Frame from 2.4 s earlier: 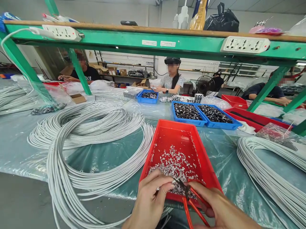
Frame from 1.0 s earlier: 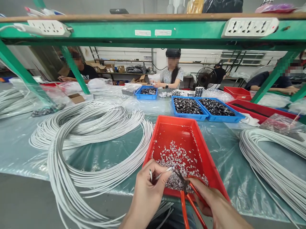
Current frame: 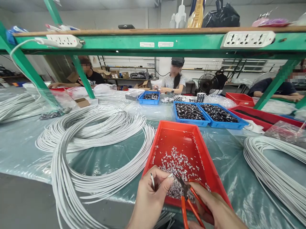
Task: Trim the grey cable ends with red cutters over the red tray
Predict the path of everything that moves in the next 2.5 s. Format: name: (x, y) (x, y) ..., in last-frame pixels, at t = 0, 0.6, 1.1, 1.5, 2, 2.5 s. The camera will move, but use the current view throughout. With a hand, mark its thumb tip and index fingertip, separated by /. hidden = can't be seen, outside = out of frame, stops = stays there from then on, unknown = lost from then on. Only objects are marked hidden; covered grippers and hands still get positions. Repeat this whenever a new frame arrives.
red-handled cutters: (187, 198) (225, 194) (195, 208) (221, 199) (204, 187) (200, 195)
small bunch of grey cables: (160, 182) (163, 187) (164, 191) (166, 192) (174, 199) (178, 208)
left hand: (172, 176)/(170, 185) (174, 184)/(173, 193) (178, 187)/(177, 196) (179, 185)/(177, 193) (184, 194)/(185, 202) (176, 196)/(192, 207)
right hand: (192, 219)/(182, 183) (214, 193)/(214, 164) outside/(187, 191) (217, 201)/(216, 174) (193, 193)/(189, 171) (189, 203)/(182, 178)

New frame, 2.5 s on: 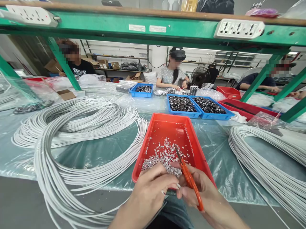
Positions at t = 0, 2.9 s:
red-handled cutters: (188, 177) (192, 182)
small bunch of grey cables: (168, 190) (153, 178)
left hand: (167, 180)/(181, 188) (165, 171)/(166, 178)
right hand: (178, 184)/(173, 164) (187, 196)/(187, 166)

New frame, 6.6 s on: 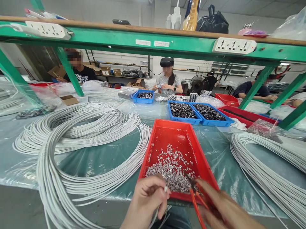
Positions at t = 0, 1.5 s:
red-handled cutters: (197, 198) (212, 192)
small bunch of grey cables: (162, 196) (177, 184)
left hand: (169, 188)/(170, 195) (176, 182)/(183, 183)
right hand: (205, 206)/(193, 181) (184, 177)/(186, 183)

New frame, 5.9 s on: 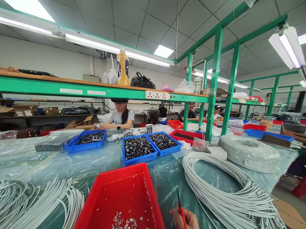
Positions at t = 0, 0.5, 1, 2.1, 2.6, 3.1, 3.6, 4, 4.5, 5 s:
red-handled cutters: hidden (188, 213) outside hidden hidden outside outside outside outside outside

